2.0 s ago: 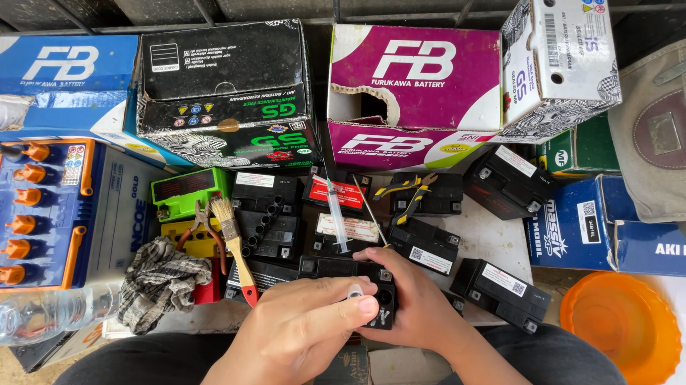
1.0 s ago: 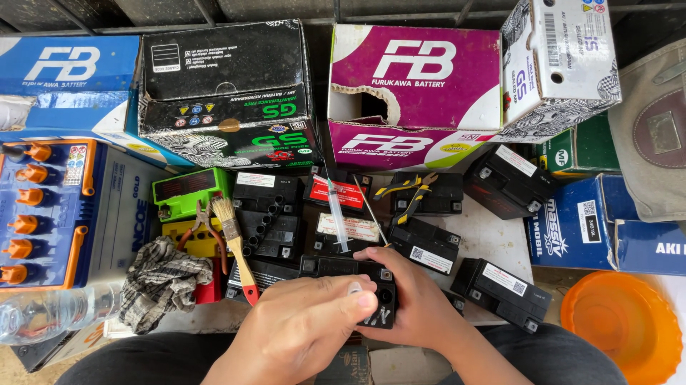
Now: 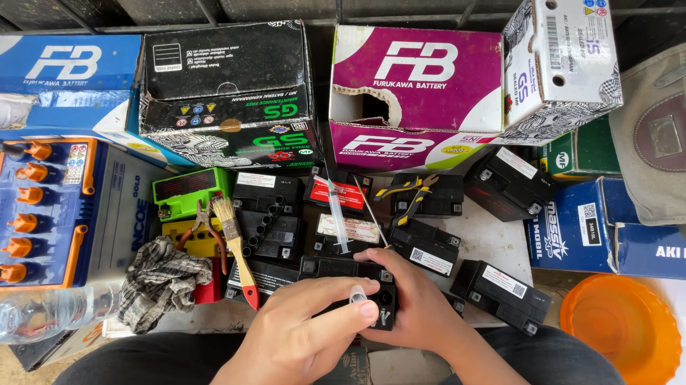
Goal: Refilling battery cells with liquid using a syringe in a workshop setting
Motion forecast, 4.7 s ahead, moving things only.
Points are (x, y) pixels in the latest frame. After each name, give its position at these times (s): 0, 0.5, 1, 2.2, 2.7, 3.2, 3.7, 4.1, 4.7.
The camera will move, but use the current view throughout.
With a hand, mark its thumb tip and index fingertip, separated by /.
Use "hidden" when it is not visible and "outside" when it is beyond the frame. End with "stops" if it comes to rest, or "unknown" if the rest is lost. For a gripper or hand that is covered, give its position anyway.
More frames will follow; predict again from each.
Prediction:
clear plastic syringe: (358, 296) (357, 293) (357, 296) (323, 287) (327, 288) (328, 290) (311, 290) (327, 288) (330, 289)
left hand: (357, 315)/(368, 302) (357, 312)/(365, 300) (358, 314)/(371, 301) (327, 306)/(326, 291) (332, 309)/(333, 290) (331, 312)/(334, 295) (318, 301)/(305, 286) (330, 310)/(335, 292) (331, 311)/(337, 297)

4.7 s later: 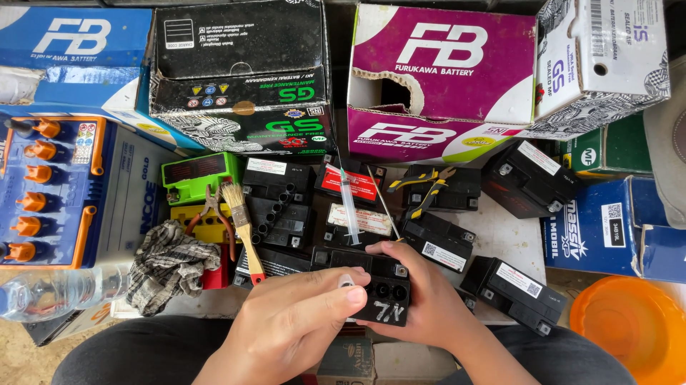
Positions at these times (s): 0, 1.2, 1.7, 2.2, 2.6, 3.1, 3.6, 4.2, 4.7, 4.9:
clear plastic syringe: (346, 283) (345, 284) (336, 295) (342, 293) (349, 287) (347, 283) (347, 283) (347, 284) (341, 295) (329, 294)
left hand: (346, 306)/(355, 293) (349, 306)/(355, 294) (345, 304)/(331, 289) (346, 299)/(342, 278) (351, 298)/(350, 279) (351, 301)/(357, 287) (354, 301)/(356, 286) (360, 301)/(357, 287) (360, 304)/(348, 291) (337, 292)/(326, 278)

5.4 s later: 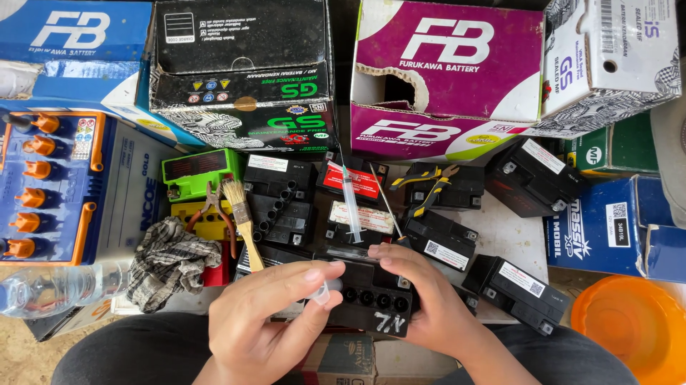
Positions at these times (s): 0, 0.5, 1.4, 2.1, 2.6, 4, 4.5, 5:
clear plastic syringe: (324, 291) (323, 292) (316, 281) (341, 287) (353, 292) stops
small black battery marked NL with open cells: (363, 294) (362, 295) (363, 284) stops
left hand: (335, 292)/(321, 274) (335, 292)/(322, 275) (321, 281)/(318, 261) (339, 293)/(346, 267) (354, 299)/(352, 246) (355, 293)/(348, 242) (351, 300)/(355, 255) (351, 297)/(350, 268)
right hand: (368, 319)/(381, 265) (369, 314)/(379, 265) (360, 323)/(382, 251) (365, 323)/(380, 249) (364, 321)/(380, 250) (348, 296)/(340, 272) (342, 308)/(338, 260) (377, 339)/(395, 245)

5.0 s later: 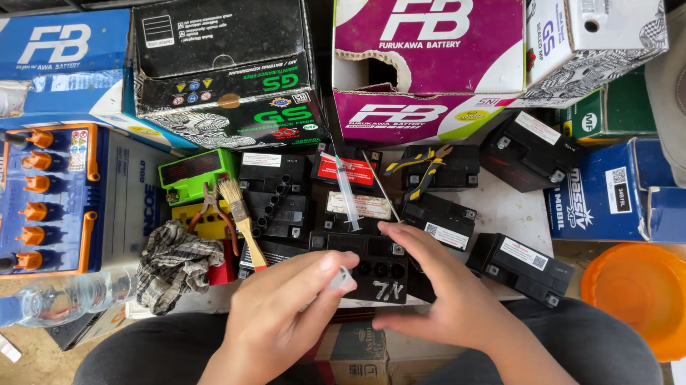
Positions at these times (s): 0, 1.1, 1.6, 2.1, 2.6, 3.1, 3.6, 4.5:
clear plastic syringe: (342, 278) (360, 269) (358, 266) (358, 268) (347, 279) (375, 282) (609, 347) outside
left hand: (343, 284)/(336, 256) (363, 289)/(375, 269) (365, 279)/(373, 264) (370, 280)/(373, 264) (365, 288)/(359, 274) (380, 299)/(359, 311) outside/(594, 366) (681, 334)/(670, 330)
right hand: (378, 325)/(387, 230) (379, 302)/(383, 233) (378, 301)/(382, 233) (378, 302)/(384, 232) (379, 302)/(383, 234) (384, 322)/(403, 222) (656, 347)/(655, 318) (681, 333)/outside

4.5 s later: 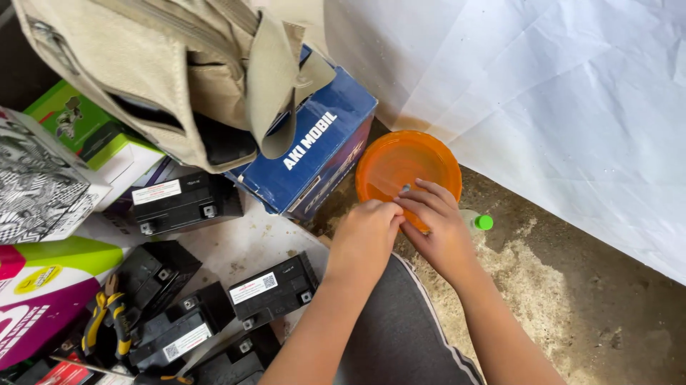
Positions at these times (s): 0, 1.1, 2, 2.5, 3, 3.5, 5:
clear plastic syringe: (402, 199) (399, 193) (396, 199) (398, 198) (304, 288) outside outside
left hand: (400, 219)/(394, 221) (398, 214)/(399, 212) (394, 216)/(392, 230) (394, 221)/(392, 207) (298, 315)/(297, 299) outside outside
right hand: (396, 221)/(397, 201) (395, 204)/(395, 193) (399, 198)/(400, 188) (401, 198)/(402, 185) (315, 283)/(306, 269) outside outside

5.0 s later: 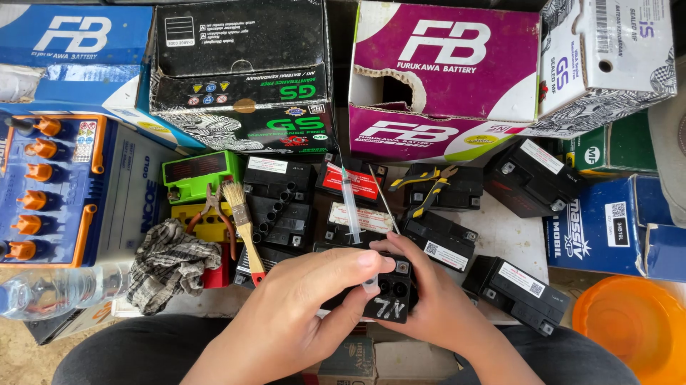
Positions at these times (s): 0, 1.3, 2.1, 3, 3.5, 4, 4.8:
left hand: (368, 288)/(380, 256) (374, 300)/(387, 284) (371, 297)/(387, 289) (372, 323)/(396, 298) (391, 305)/(394, 285) (387, 315)/(397, 292) (385, 317)/(397, 283)

